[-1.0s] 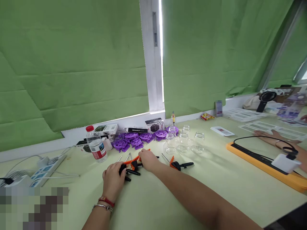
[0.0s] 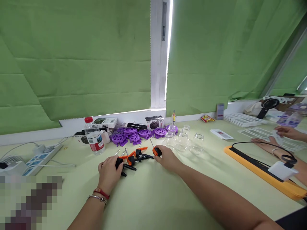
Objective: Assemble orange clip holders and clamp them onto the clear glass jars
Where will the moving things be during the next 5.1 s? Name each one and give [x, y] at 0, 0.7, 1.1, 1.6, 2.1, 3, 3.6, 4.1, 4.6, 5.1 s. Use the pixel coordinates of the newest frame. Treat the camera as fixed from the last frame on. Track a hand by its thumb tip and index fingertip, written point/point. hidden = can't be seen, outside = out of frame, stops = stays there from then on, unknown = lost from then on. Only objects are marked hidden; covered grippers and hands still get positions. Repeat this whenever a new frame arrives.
orange and black pump head: [118, 165] [118, 163] [120, 165] [127, 166] [111, 171] [120, 162] [130, 167] [130, 168] [129, 171] [131, 171]
orange and black pump head: [157, 151] [149, 150] [147, 145] [138, 151] stops
clear glass jar: [169, 141] [169, 141] [169, 141] [169, 141] [168, 142] [161, 153] [152, 168] [152, 170] [151, 173] [151, 173]
left hand: [120, 162]/[119, 157] [122, 159]/[119, 156] [122, 157]/[123, 159] [132, 161]/[132, 161] [87, 173]/[118, 165] [122, 155]/[124, 158] [133, 160]/[137, 163] [134, 160]/[138, 162] [131, 158]/[133, 169] [134, 159]/[133, 170]
right hand: [157, 158]/[156, 155] [154, 154]/[152, 144] [156, 151]/[150, 144] [152, 159]/[155, 146] [163, 147]/[173, 136] [170, 158]/[161, 143] [160, 175]/[153, 158] [159, 177]/[154, 158] [158, 180]/[156, 166] [157, 189]/[156, 161]

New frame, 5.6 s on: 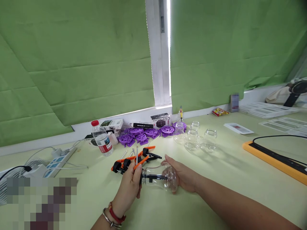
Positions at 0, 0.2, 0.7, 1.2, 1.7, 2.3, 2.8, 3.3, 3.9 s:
orange and black pump head: [140, 174] [137, 172] [137, 173] [136, 170] stops
clear glass jar: [162, 178] [157, 173] [158, 174] [156, 170] [154, 169] stops
left hand: [142, 163]/[141, 172] [139, 162]/[140, 171] [140, 162]/[140, 171] [138, 161]/[138, 171] [136, 161]/[136, 171] stops
right hand: [166, 157]/[161, 166] [166, 168]/[161, 155] [166, 157]/[158, 169] [166, 168]/[160, 154] [167, 166]/[161, 149] [167, 167]/[160, 149] [168, 163]/[160, 150] [167, 170]/[161, 151] [166, 174]/[160, 152]

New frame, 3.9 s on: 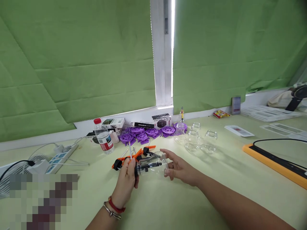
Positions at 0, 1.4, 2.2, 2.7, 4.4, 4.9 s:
orange and black pump head: [135, 167] [136, 170] [138, 170] hidden [94, 156] [91, 159]
clear glass jar: [155, 165] [156, 169] [156, 169] [156, 170] [102, 172] [98, 174]
right hand: [166, 172]/[161, 150] [166, 163]/[157, 158] [163, 167]/[159, 160] [164, 161]/[160, 164] [163, 166]/[156, 160] [165, 163]/[165, 166]

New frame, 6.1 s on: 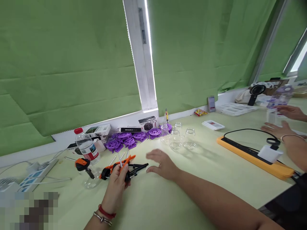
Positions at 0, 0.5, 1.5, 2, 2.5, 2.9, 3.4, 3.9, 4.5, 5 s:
orange and black pump head: [125, 172] [114, 171] [116, 174] [122, 175] [123, 177] [122, 176] [122, 177] [119, 176] [121, 175] [123, 175]
clear glass jar: [175, 141] [174, 139] [144, 168] [144, 172] [145, 173] [144, 169] stops
left hand: [129, 163]/[129, 168] [117, 161]/[119, 165] [119, 162]/[121, 170] [127, 163]/[130, 170] [128, 164]/[132, 170] [127, 164]/[133, 168] [126, 164]/[131, 173] [124, 163]/[131, 170] [125, 163]/[131, 171] [126, 163]/[130, 175]
right hand: [146, 168]/[145, 158] [168, 144]/[179, 132] [155, 171]/[145, 160] [152, 178]/[141, 167] [151, 178]/[141, 168] [148, 183]/[144, 154] [147, 179]/[144, 158] [149, 183]/[145, 155] [148, 178]/[144, 153] [149, 164]/[146, 157]

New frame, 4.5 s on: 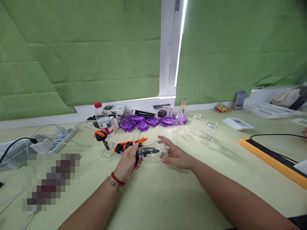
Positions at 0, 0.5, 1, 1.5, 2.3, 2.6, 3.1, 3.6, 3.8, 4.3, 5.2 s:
orange and black pump head: [137, 152] [138, 153] [138, 153] [137, 153] [133, 152] [135, 153] [133, 153] [137, 157] stops
left hand: [139, 142]/[144, 151] [141, 143]/[143, 154] [141, 142]/[143, 154] [139, 143]/[142, 154] [134, 142]/[140, 150] [135, 142]/[141, 152] [133, 143]/[137, 154] [138, 149]/[141, 156] [137, 149]/[139, 155] stops
right hand: [162, 160]/[159, 137] [164, 148]/[159, 141] [165, 148]/[159, 140] [165, 142]/[159, 154] [162, 158]/[159, 136] [161, 151]/[159, 142] [160, 161]/[158, 141] [165, 157]/[161, 144] [164, 162]/[160, 142] [164, 158]/[160, 143] [162, 160]/[158, 145]

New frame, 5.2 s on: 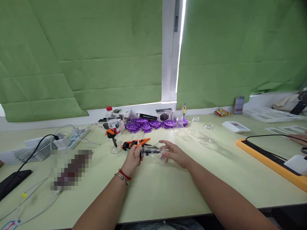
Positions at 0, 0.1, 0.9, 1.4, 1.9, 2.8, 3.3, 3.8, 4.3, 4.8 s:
orange and black pump head: hidden hidden hidden [142, 142] [142, 142] [144, 144] [146, 147] [141, 143] [144, 146] [145, 149]
orange and black pump head: [141, 152] [140, 152] [139, 142] [91, 141] [94, 142] [102, 143] stops
clear glass jar: [156, 152] [156, 152] [155, 151] [97, 157] [101, 157] [109, 156] stops
clear glass jar: [206, 134] [206, 134] [206, 134] [206, 134] [206, 134] [204, 133] [182, 134] [169, 142] [163, 148] [161, 149]
left hand: [142, 144]/[143, 150] [142, 144]/[144, 150] [147, 150]/[146, 143] [104, 142]/[95, 145] unknown
right hand: [162, 153]/[159, 142] [162, 151]/[159, 143] [163, 146]/[154, 146] [161, 147]/[157, 145] [161, 148]/[161, 143] [197, 139]/[208, 135] [186, 141]/[187, 127] [182, 149]/[171, 134] [168, 159]/[163, 138] [169, 157]/[161, 140]

